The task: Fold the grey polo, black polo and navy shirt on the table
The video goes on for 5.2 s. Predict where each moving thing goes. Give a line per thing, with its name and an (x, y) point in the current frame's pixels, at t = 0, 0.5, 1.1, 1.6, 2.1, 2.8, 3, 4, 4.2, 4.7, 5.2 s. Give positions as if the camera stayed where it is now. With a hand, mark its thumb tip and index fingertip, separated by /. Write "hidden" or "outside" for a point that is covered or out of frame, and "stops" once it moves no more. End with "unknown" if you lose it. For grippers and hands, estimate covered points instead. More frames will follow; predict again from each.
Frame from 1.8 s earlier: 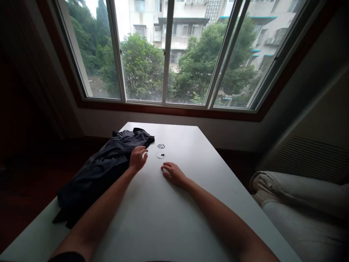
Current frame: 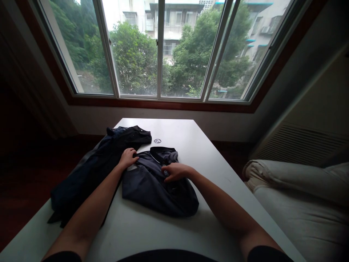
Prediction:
grey polo shirt with white trim: (160, 185) (162, 175) (162, 172) (161, 171) (162, 173) (160, 174) (159, 175) hidden hidden (179, 191) (173, 191)
left hand: (138, 157)/(137, 155) (140, 147)/(135, 152) (136, 145)/(133, 146) (130, 145)/(129, 146) (130, 155)/(134, 154) (143, 157)/(140, 155) (144, 158)/(140, 159) unknown
right hand: (165, 183)/(164, 176) (178, 148)/(182, 154) (181, 157)/(181, 154) (204, 148)/(201, 148) (213, 152)/(211, 152) (183, 161)/(183, 160) (182, 152)/(183, 153) unknown

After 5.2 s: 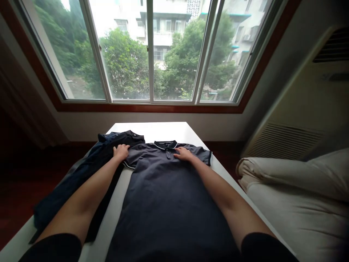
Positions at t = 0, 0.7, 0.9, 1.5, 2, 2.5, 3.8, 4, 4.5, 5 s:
grey polo shirt with white trim: (168, 195) (165, 191) (165, 190) (165, 190) (165, 190) (168, 188) (167, 189) (167, 189) (166, 182) (166, 181)
black polo shirt: (108, 191) (111, 181) (105, 176) (107, 181) (108, 179) (106, 173) stops
left hand: (128, 150)/(131, 147) (129, 142)/(127, 142) (95, 140)/(91, 140) (124, 150)/(119, 142) (117, 146)/(117, 139) (135, 147)/(135, 144) (148, 157)/(146, 150) (151, 151)/(148, 146) (149, 145)/(148, 143) (152, 208)/(160, 188)

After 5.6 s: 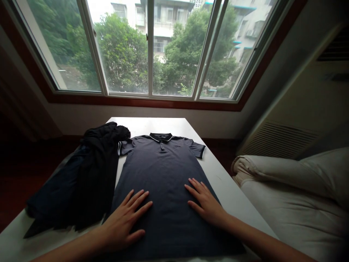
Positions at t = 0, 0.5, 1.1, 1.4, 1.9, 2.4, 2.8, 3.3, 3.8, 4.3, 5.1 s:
left hand: (143, 236)/(154, 203) (157, 215)/(171, 194) (167, 213)/(178, 193) (169, 222)/(180, 199) (168, 223)/(181, 200) (173, 231)/(184, 206) unknown
right hand: (189, 202)/(184, 185) (203, 147)/(206, 146) (199, 143)/(201, 142) (188, 139)/(189, 138) (175, 147)/(177, 143) (177, 146)/(181, 142) (179, 143)/(181, 140) (177, 143)/(181, 140) (174, 148)/(176, 142) (174, 153)/(174, 147) unknown

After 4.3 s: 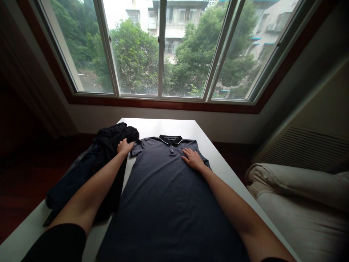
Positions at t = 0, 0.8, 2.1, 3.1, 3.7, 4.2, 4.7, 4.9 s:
left hand: (134, 143)/(129, 140) (157, 151)/(155, 150) (159, 150)/(155, 143) (154, 148)/(150, 142) (169, 163)/(171, 156) outside/(250, 253) (245, 261)/(248, 261) (227, 251)/(224, 246)

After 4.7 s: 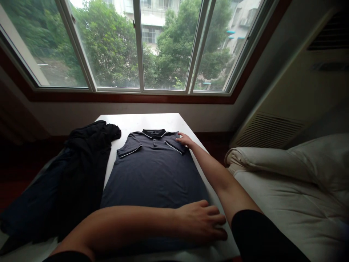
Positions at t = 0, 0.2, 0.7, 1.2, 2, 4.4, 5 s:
grey polo shirt with white trim: (155, 180) (152, 179) (146, 178) (142, 178) (144, 180) (159, 175) (159, 178)
left hand: (219, 239)/(222, 238) (204, 234)/(201, 230) (184, 243)/(186, 239) (173, 254)/(177, 249) (179, 241)/(188, 217) (146, 132)/(143, 128) (141, 141)/(137, 135)

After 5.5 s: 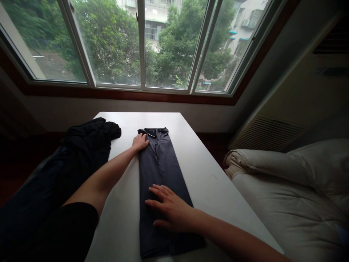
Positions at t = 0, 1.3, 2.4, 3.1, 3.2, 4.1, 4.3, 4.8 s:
grey polo shirt with white trim: (161, 179) (161, 185) (161, 186) (159, 225) (157, 221) (156, 181) (158, 179) (161, 175)
left hand: (149, 139)/(146, 134) (150, 172)/(155, 163) (143, 230)/(154, 229) outside unknown
right hand: (153, 229)/(145, 204) outside/(155, 253) (191, 230)/(178, 221) unknown

